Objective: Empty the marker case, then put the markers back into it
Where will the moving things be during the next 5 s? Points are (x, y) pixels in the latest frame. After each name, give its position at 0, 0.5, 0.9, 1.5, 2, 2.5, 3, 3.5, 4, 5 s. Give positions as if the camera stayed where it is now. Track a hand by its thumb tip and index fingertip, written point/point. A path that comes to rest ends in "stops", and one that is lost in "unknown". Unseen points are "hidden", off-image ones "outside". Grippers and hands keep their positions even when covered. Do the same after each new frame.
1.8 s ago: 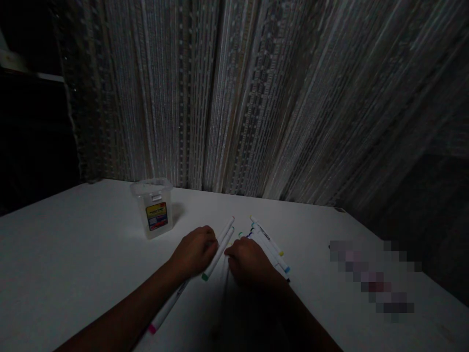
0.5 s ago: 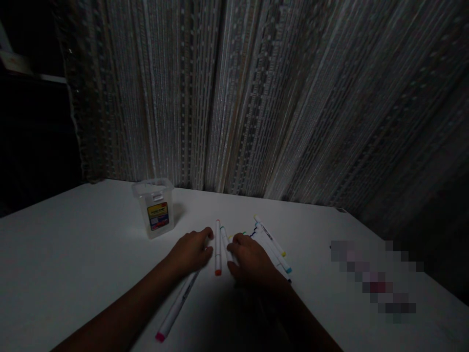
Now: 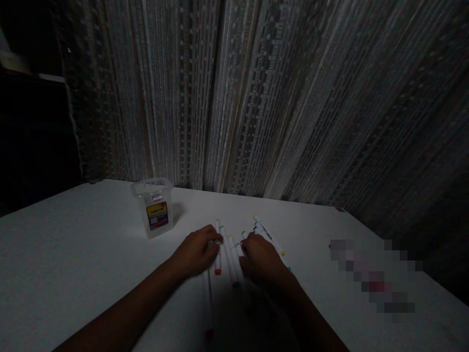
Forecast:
white marker with pink cap: (207, 299) (195, 306) (190, 314) (208, 301) (208, 301) (208, 301) (208, 301) (214, 287) (219, 275) (221, 276)
white marker with orange cap: (218, 250) (223, 260) (225, 271) (227, 269) (228, 272) (226, 271) (226, 268) (226, 265) stops
white marker with green cap: (229, 257) (229, 257) (230, 259) (232, 263) (234, 268) (232, 268) hidden hidden hidden hidden
bunch of white markers: (256, 255) (257, 257) (257, 258) (249, 264) (248, 265) (247, 265) (262, 256) (262, 257) (246, 265) (247, 265)
left hand: (217, 245)/(223, 242) (220, 249)/(229, 246) (222, 257)/(232, 251) (220, 248)/(228, 242) (225, 259)/(234, 254) (221, 248)/(229, 247) (217, 236)/(224, 233) (217, 237)/(225, 234) (219, 249)/(230, 245) (224, 266)/(233, 251)
right hand: (244, 257)/(243, 252) (235, 253)/(238, 248) (231, 257)/(234, 248) (254, 245)/(256, 242) (248, 245)/(248, 244) (248, 248)/(247, 246) (221, 271)/(224, 264) (216, 276)/(221, 265) (250, 249)/(251, 247) (258, 243)/(258, 245)

